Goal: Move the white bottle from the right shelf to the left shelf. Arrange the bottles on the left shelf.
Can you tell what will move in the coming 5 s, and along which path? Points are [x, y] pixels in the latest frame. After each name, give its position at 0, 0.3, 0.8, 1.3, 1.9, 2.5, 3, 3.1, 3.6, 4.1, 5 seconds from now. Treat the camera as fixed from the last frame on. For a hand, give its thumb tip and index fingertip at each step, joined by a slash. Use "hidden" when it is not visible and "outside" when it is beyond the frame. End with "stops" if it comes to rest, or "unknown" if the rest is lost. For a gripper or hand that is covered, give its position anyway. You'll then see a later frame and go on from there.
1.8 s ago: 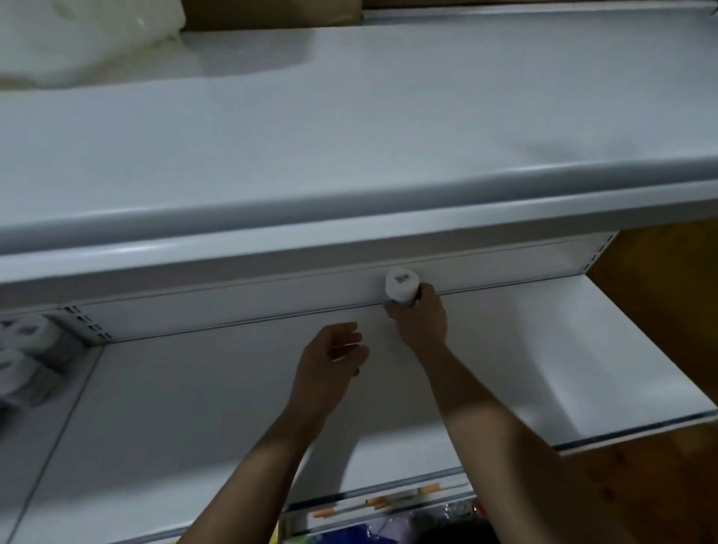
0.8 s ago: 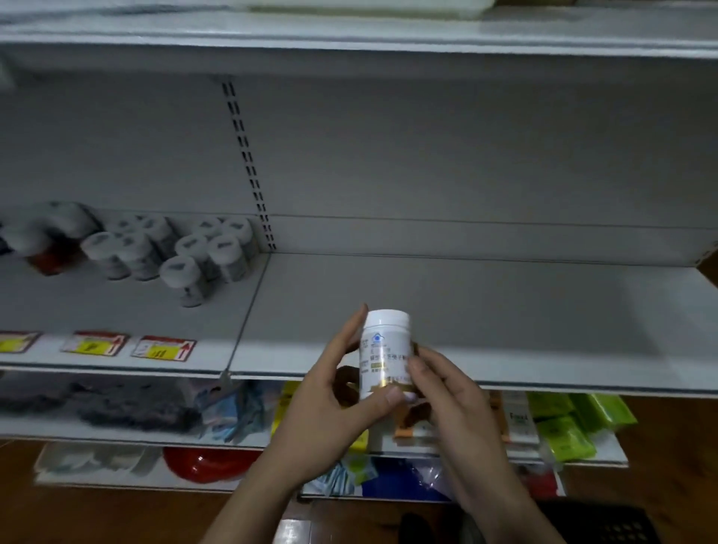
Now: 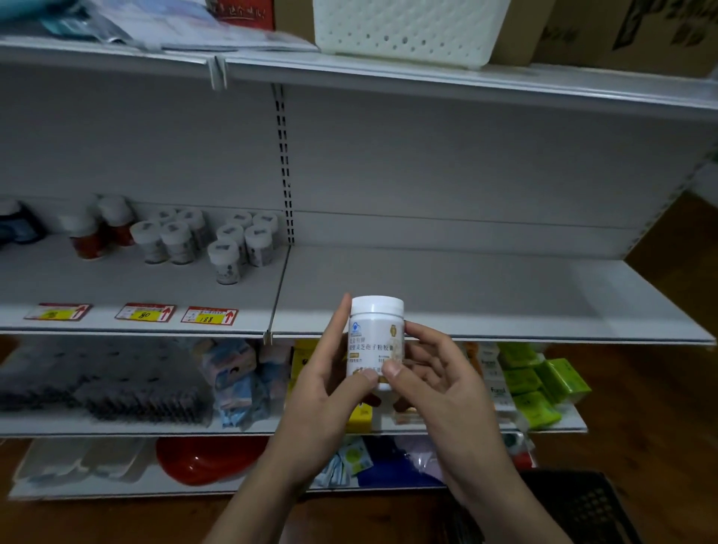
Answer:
white supplement bottle with white cap: [376, 340] [429, 355] [487, 369] [480, 393] [341, 420] [48, 473] [82, 367] [92, 340] [126, 262] [143, 257] [151, 260]
left hand: [382, 374]/[356, 296] [458, 398]/[416, 306] [500, 405]/[480, 322] [527, 431]/[471, 355] [378, 479]/[327, 415] outside/[7, 472] [57, 386]/[65, 354] [83, 354]/[74, 330] [124, 275]/[116, 264] [123, 259]/[124, 255] outside
right hand: [384, 368]/[398, 325] [447, 379]/[442, 343] [514, 401]/[499, 356] [500, 414]/[484, 379] [360, 455]/[362, 404] [50, 496]/[77, 451] [77, 385]/[97, 355] [84, 353]/[101, 325] [113, 266]/[121, 255] [124, 254]/[132, 256] outside

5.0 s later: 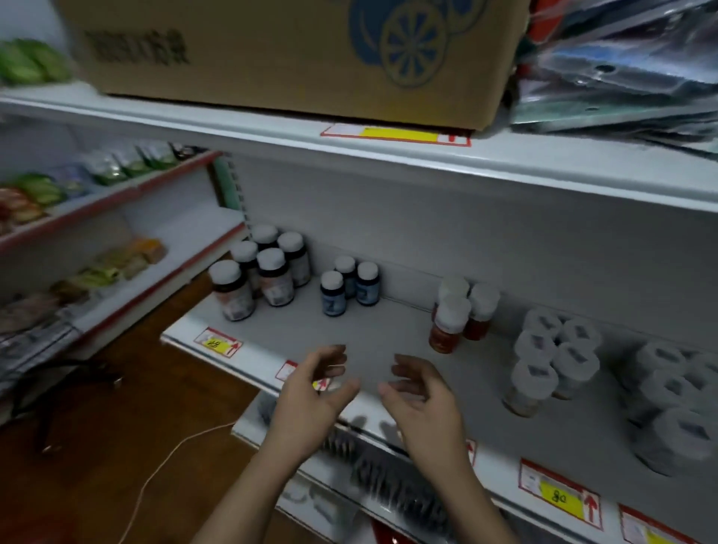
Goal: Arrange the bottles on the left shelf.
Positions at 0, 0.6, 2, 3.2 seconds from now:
left hand: [358, 377]/[349, 346] [188, 367]/[174, 337] [223, 290]/[220, 264] [319, 315]/[316, 281]
right hand: [381, 385]/[392, 364] [220, 365]/[233, 337] [248, 273]/[253, 265] [348, 302]/[372, 294]

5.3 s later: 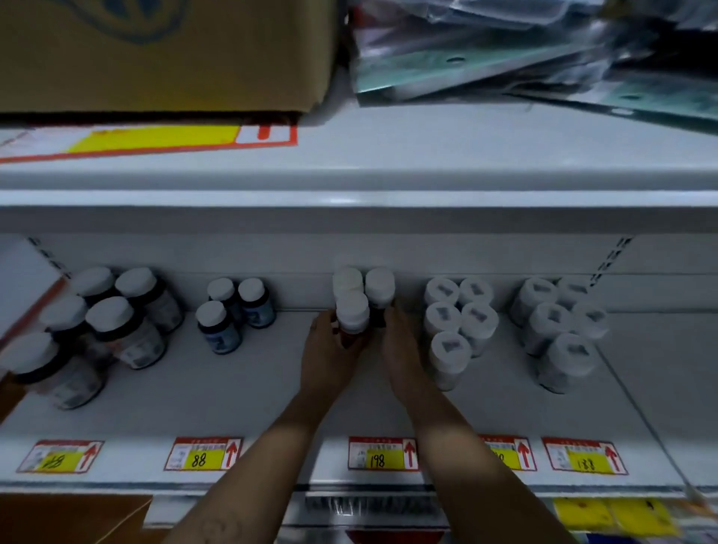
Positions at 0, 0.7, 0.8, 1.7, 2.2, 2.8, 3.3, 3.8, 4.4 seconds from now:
left hand: [371, 334]/[348, 320] [359, 341]/[335, 314] [357, 341]/[335, 313] [463, 384]/[437, 337] [472, 378]/[459, 322] [498, 362]/[457, 304] [601, 401]/[560, 349] [590, 368]/[559, 320] [621, 383]/[562, 323]
right hand: [388, 307]/[379, 308] [382, 311]/[374, 304] [385, 309]/[373, 310] [486, 339]/[498, 318] [479, 336]/[481, 314] [500, 350]/[521, 316] [606, 346]/[630, 307] [585, 336]/[587, 301] [607, 351]/[634, 305]

